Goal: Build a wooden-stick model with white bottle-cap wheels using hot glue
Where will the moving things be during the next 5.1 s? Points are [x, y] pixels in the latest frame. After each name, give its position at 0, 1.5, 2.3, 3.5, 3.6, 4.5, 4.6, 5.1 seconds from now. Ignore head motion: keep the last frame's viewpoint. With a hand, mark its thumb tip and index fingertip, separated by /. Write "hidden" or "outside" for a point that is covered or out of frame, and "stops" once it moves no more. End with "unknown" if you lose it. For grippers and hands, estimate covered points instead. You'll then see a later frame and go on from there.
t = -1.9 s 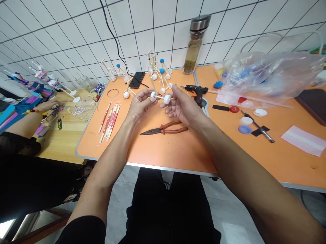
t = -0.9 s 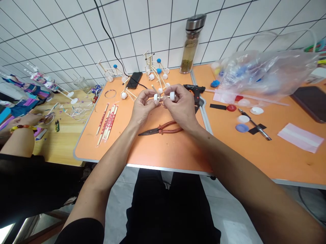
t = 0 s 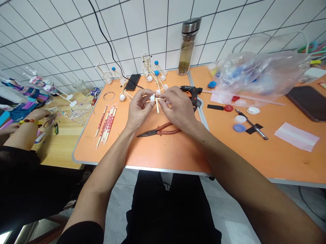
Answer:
left hand: [159, 104]/[153, 96] [157, 105]/[158, 103] [156, 104]/[158, 102] [158, 105]/[159, 98] [159, 105]/[159, 94] [161, 106]/[157, 101] [161, 105]/[156, 102] [157, 102]/[153, 100]
right hand: [161, 100]/[158, 101] [164, 98]/[161, 100] [164, 98]/[161, 101] [166, 99]/[162, 101] [167, 99]/[163, 100] [165, 104]/[162, 104] [165, 104]/[161, 101] [159, 104]/[164, 93]

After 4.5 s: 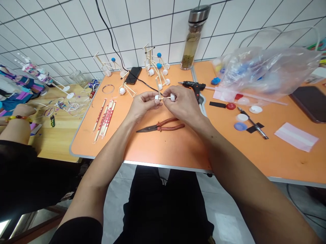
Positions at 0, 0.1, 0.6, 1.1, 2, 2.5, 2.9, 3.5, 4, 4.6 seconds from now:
wooden-stick axle with two white bottle-cap wheels: [165, 98] [164, 98] [161, 93] [163, 93] [165, 95] [165, 96] [157, 91] [164, 94] [164, 95] [159, 100]
left hand: [163, 101]/[158, 96] [162, 100]/[157, 96] [158, 96]/[154, 95] [160, 98]/[156, 97] [166, 102]/[160, 100] [166, 103]/[160, 100] [160, 97]/[154, 96] [166, 100]/[161, 100] [168, 101]/[161, 100] [158, 105]/[154, 101]
right hand: [166, 99]/[163, 99] [167, 99]/[163, 95] [160, 99]/[166, 87] [160, 96]/[168, 85] [161, 95]/[169, 85] [163, 96]/[169, 86] [161, 96]/[164, 91] [159, 90]/[167, 97] [159, 93]/[168, 98] [165, 100]/[166, 100]

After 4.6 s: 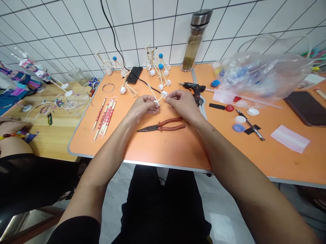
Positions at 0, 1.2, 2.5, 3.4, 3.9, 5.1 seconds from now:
wooden-stick axle with two white bottle-cap wheels: [160, 100] [162, 103] [159, 103] [157, 109] stops
left hand: [160, 105]/[155, 101] [159, 109]/[157, 105] [162, 97]/[158, 97] [158, 99]/[156, 102] stops
right hand: [166, 100]/[168, 100] [167, 97]/[165, 93] [163, 100]/[163, 99] [162, 106]/[159, 104] [162, 108]/[157, 106] [161, 108]/[157, 110]

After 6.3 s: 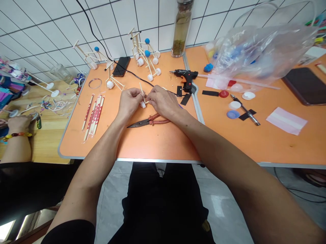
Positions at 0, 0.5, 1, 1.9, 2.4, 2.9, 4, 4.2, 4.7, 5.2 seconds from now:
wooden-stick axle with two white bottle-cap wheels: [147, 102] [146, 102] [146, 102] [147, 101] [147, 100] [147, 101] [147, 101] [148, 101] [151, 97] [152, 93]
left hand: [145, 94]/[146, 96] [148, 91]/[145, 97] [147, 92]/[144, 97] [147, 92]/[145, 98] [148, 91]/[146, 97] [146, 93]/[146, 98] [148, 95]/[147, 99] [148, 95]/[147, 100] [154, 100]/[149, 97] [154, 99]/[150, 95]
right hand: [151, 100]/[148, 102] [152, 100]/[148, 102] [152, 100]/[148, 102] [152, 100]/[147, 100] [155, 98]/[147, 96] [155, 97]/[147, 94] [154, 99]/[147, 96] [154, 99]/[149, 100] [157, 96]/[154, 97] [158, 90]/[153, 92]

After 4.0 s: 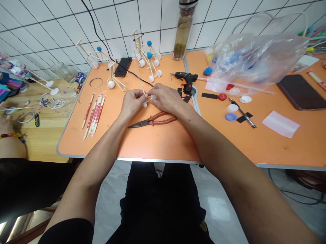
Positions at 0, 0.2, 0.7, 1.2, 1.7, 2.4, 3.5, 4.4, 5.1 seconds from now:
wooden-stick axle with two white bottle-cap wheels: [148, 102] [149, 102] [152, 97] [153, 94] [153, 91] [152, 87] [156, 89] [156, 91] [156, 87]
left hand: [149, 95]/[148, 100] [150, 96]/[148, 100] [155, 101]/[150, 97] [155, 100]/[151, 96] [156, 96]/[149, 93] [154, 94]/[146, 91] [161, 95]/[154, 95] [162, 98]/[156, 97] [158, 94]/[155, 94]
right hand: [155, 100]/[148, 97] [154, 99]/[150, 100] [158, 97]/[154, 98] [159, 91]/[154, 93] [157, 89]/[151, 80] [153, 82]/[156, 77] [153, 88]/[158, 82] [152, 90]/[154, 82] [153, 87]/[156, 81]

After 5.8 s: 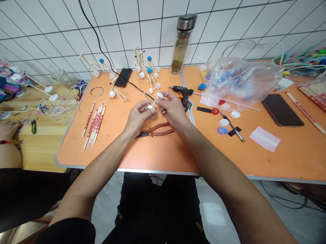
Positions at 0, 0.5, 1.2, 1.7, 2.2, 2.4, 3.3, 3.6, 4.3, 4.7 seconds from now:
wooden-stick axle with two white bottle-cap wheels: [154, 102] [153, 102] [144, 97] stops
black hot glue gun: [184, 93] [184, 93] [184, 93] [184, 93] [183, 92] [187, 89] [187, 74] [187, 73] [174, 86] [171, 88]
left hand: [159, 109]/[151, 105] [156, 107]/[149, 104] [145, 100]/[143, 100] [142, 101]/[140, 100] stops
right hand: [151, 99]/[160, 96] [152, 98]/[162, 96] [155, 99]/[161, 94] [189, 93]/[191, 97] [182, 100]/[186, 100] [185, 98]/[189, 98] [177, 83]/[186, 87] [180, 78]/[185, 84] [168, 89]/[170, 90] [166, 94]/[167, 94]

